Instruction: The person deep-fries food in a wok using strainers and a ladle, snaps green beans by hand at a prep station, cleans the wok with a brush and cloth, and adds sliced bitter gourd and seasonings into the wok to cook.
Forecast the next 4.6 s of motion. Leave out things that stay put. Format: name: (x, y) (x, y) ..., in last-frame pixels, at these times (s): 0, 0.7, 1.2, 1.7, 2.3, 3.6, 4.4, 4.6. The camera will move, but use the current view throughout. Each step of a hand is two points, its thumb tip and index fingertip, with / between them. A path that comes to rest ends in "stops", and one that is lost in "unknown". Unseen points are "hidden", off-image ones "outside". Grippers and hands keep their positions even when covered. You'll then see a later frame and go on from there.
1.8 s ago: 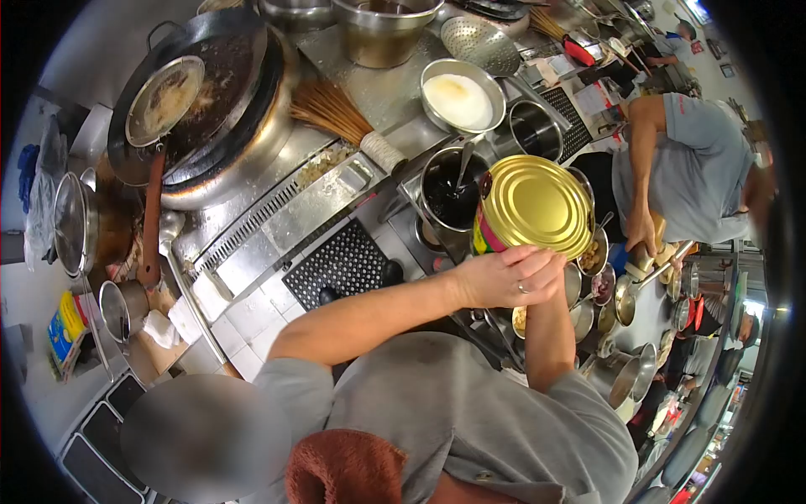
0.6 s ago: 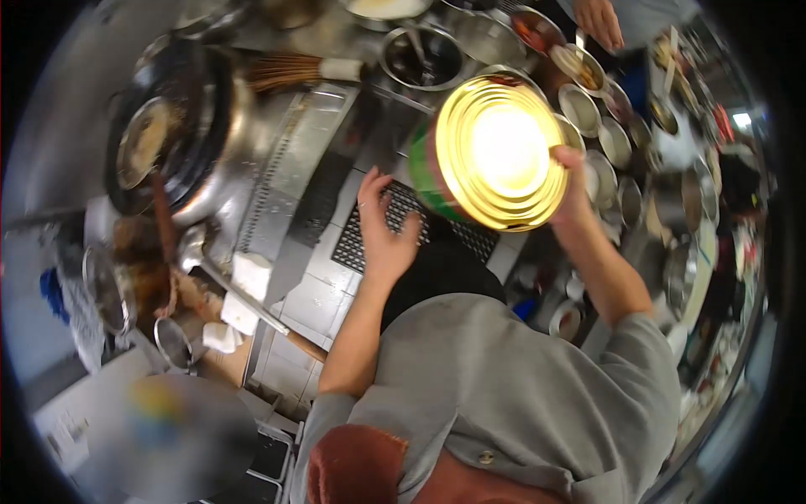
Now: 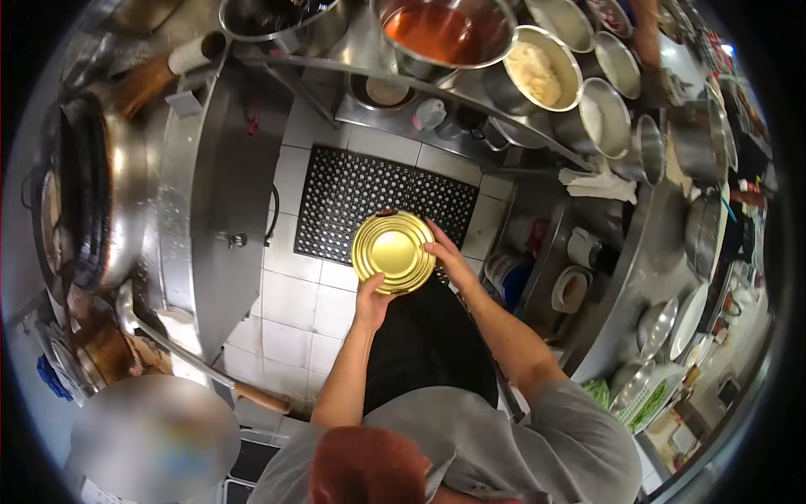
large gold tin can: (394, 252) (363, 231) (368, 223) (382, 148) (395, 102) stops
deep steel pot: (382, 91) (367, 80) (352, 57) (354, 66) stops
left hand: (378, 275)/(386, 260) (362, 251)/(356, 241) (364, 245)/(355, 233) (376, 162)/(363, 159) (388, 251)/(388, 248) (36, 327)/(36, 315) (73, 383)/(74, 382) (64, 385)/(69, 391)
right hand: (428, 244)/(427, 223) (393, 94)/(394, 95) (387, 79)/(394, 72) (438, 242)/(442, 233) (433, 262)/(434, 254) (341, 225)/(337, 209) (217, 400)/(235, 380) (212, 408)/(223, 396)

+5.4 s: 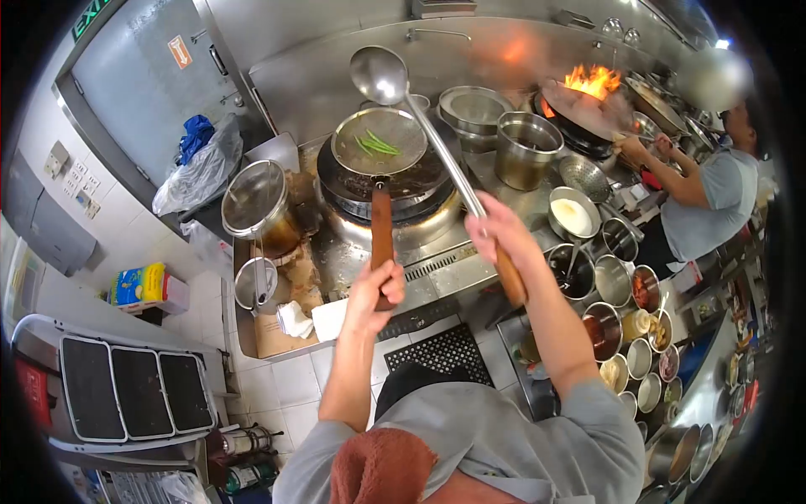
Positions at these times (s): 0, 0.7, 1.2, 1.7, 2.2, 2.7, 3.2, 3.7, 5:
wooden-handled flat strainer: (379, 142) (369, 137) (394, 183) (395, 185) (396, 187) (396, 188) (346, 146) (356, 146) (361, 155)
long steel ladle: (447, 160) (408, 189) (526, 406) hidden outside outside (477, 357) (390, 307) (453, 185)
green beans: (377, 145) (373, 127) (568, 338) hidden hidden hidden hidden hidden hidden
left hand: (388, 261)/(394, 253) (355, 250)/(361, 243) (382, 264)/(382, 264) (434, 265)/(432, 269) (446, 270)/(440, 279) (396, 254)/(401, 257) (330, 229)/(330, 222) (333, 225)/(332, 222) (339, 237)/(346, 237)
right hand: (476, 221)/(467, 208) (409, 216)/(407, 207) (522, 454)/(517, 442) outside outside outside (487, 422)/(487, 396) (399, 353)/(393, 334) (438, 241)/(452, 206)

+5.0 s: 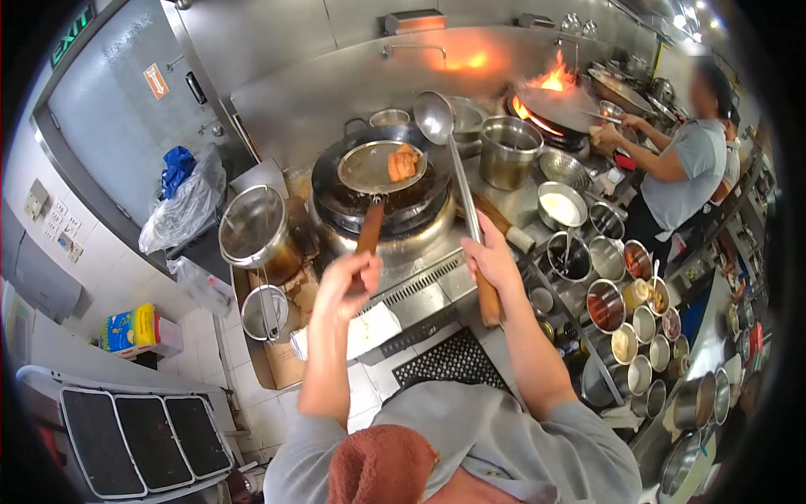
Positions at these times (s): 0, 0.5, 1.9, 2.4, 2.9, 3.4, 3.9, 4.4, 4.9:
wooden-handled flat strainer: (382, 168) (353, 172) hidden hidden (411, 200) (323, 146) (390, 199) (426, 202) (467, 206)
long steel ladle: (463, 189) (439, 162) (584, 431) (657, 503) (669, 486) (431, 341) (368, 328) (365, 335) (365, 335)
fried pork pieces: (403, 163) (365, 169) (616, 341) (692, 461) (689, 460) (686, 458) stops
small steel bowl: outside outside outside outside outside outside outside outside (627, 500)
pale yellow food chunks: outside outside outside outside outside outside outside outside (628, 500)
left hand: (368, 249)/(373, 248) (374, 274)/(375, 273) (447, 297)/(442, 297) (498, 302)/(492, 306) (419, 263)/(424, 266) (332, 252)/(326, 244) (358, 275)/(357, 270) (483, 299)/(481, 290) (413, 271)/(419, 267)
right hand: (462, 241)/(468, 209) (456, 201)/(445, 184) (585, 491)/(591, 478) outside outside (459, 400)/(455, 366) (391, 369)/(393, 342) outside outside/(619, 498)

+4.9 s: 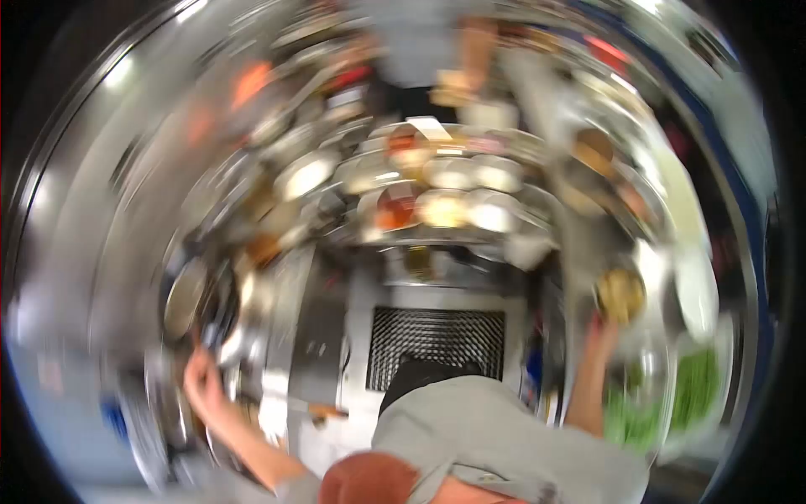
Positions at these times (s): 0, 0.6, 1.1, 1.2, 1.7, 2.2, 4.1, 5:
wooden-handled flat strainer: (186, 299) (149, 331) (149, 303) (170, 296) (183, 300) (163, 288) (201, 300) (201, 300)
small steel bowl: (620, 295) (329, 264) (192, 221) (176, 238) (157, 242) (348, 234) (625, 298) hidden
pale yellow food chunks: (620, 295) (337, 263) (206, 228) (190, 243) (195, 282) (191, 299) stops
left hand: (200, 363)/(200, 358) (168, 353)/(168, 353) (179, 357)/(172, 353) (192, 356)/(187, 352) (198, 371)/(193, 364) (187, 381)/(178, 370) unknown
right hand: (611, 310)/(608, 303) (357, 271)/(351, 267) (221, 223)/(218, 217) (201, 234)/(200, 230) (186, 230)/(174, 217) (375, 238)/(370, 230) unknown

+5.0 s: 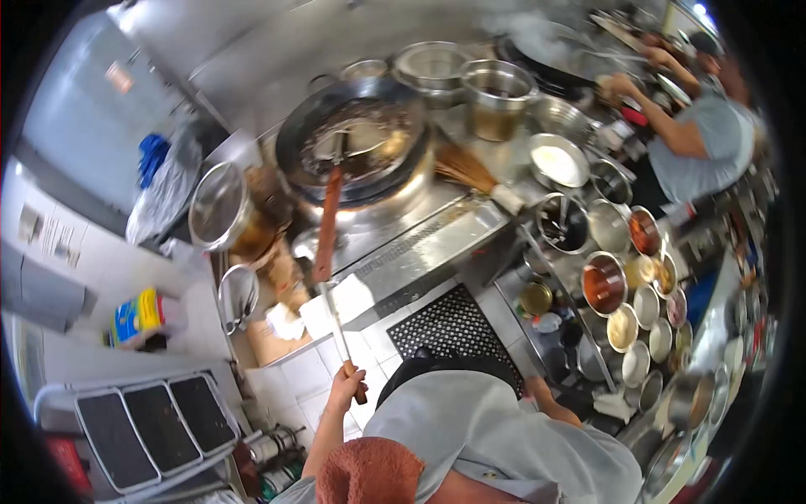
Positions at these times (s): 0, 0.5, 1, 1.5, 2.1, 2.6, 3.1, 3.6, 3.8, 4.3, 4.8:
wooden-handled flat strainer: (350, 141) (350, 141) (350, 141) (350, 141) (350, 141) (350, 141) (359, 137) (334, 166) (343, 164) (348, 166) (350, 161)
wire-handled mesh sieve: (218, 204) (218, 204) (218, 204) (218, 204) (218, 204) (212, 202) (390, 62) (387, 77) (372, 90) (325, 116) (366, 59)
left hand: (361, 371)/(358, 367) (369, 445)/(374, 447) (414, 454)/(413, 453) (215, 320)/(229, 309) (218, 287)/(213, 282) (297, 289)/(292, 285) (335, 238)/(327, 205) (311, 278)/(308, 237) (317, 281)/(310, 241) (324, 289)/(308, 257) (332, 300)/(314, 274)
right hand: (522, 384)/(523, 384) (493, 264)/(490, 269) (493, 245)/(491, 250) (448, 299)/(447, 300) (250, 262)/(266, 253) (213, 246)/(215, 250) (456, 157)/(449, 144) (452, 123)/(446, 119) (432, 134)/(428, 132) (388, 141)/(392, 144) (439, 102)/(429, 92)

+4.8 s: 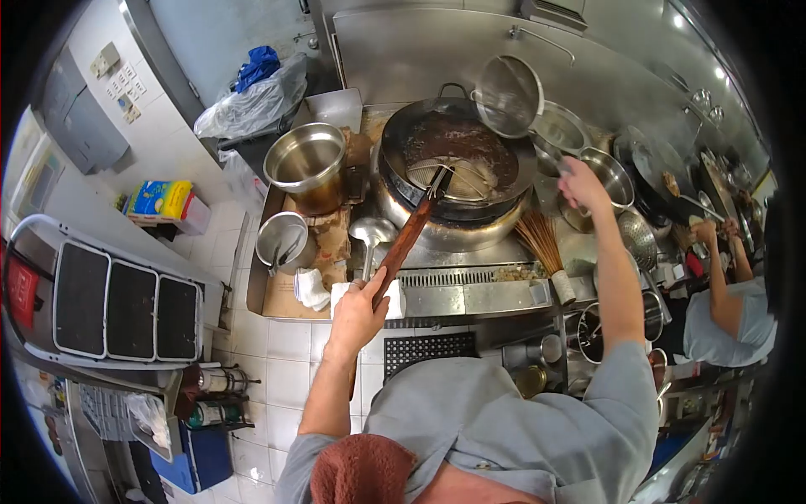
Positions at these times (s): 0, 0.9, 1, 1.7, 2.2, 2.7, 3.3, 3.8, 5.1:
wooden-handled flat strainer: (450, 179) (448, 182) (453, 181) (450, 163) (449, 153) (474, 167) (454, 181) stops
wire-handled mesh sieve: (509, 96) (438, 117) (447, 109) (483, 135) (471, 117) (516, 105) (475, 125) (449, 100) (389, 94)
left hand: (386, 301)/(382, 269) (382, 290)/(377, 269) (385, 288)/(380, 266) (395, 268)/(387, 249) (384, 254)/(375, 240) (411, 265)/(411, 245) (388, 301)/(383, 278) (394, 311)/(383, 277) (292, 354)/(287, 345)
right hand: (562, 177)/(557, 162) (507, 179)/(499, 173) (515, 178)/(507, 169) (538, 190)/(536, 190) (532, 173)/(530, 175) (570, 171)/(565, 164) (530, 184)/(521, 175) (514, 156)/(507, 152) (433, 96)/(431, 94)

